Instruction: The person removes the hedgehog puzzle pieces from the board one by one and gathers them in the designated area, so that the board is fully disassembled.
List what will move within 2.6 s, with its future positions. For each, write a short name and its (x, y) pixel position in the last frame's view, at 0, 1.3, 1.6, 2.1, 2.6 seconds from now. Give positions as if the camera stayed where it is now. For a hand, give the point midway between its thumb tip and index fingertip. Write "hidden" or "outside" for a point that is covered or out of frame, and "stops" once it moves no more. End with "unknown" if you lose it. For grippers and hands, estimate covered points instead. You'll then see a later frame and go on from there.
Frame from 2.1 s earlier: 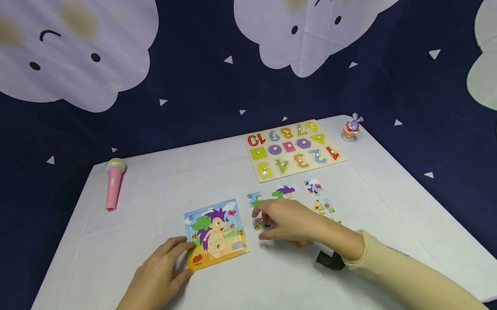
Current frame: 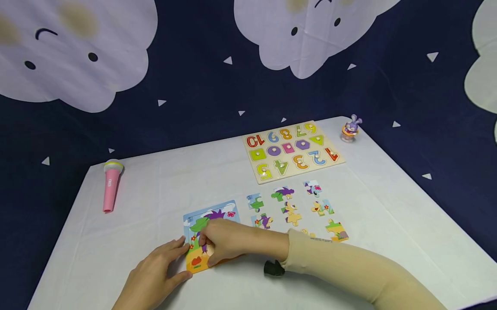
orange corner puzzle piece with red bush: (198, 257) (216, 248) (229, 244) (249, 239) hidden
right hand: (205, 259) (223, 249) (237, 244) (257, 239) unknown

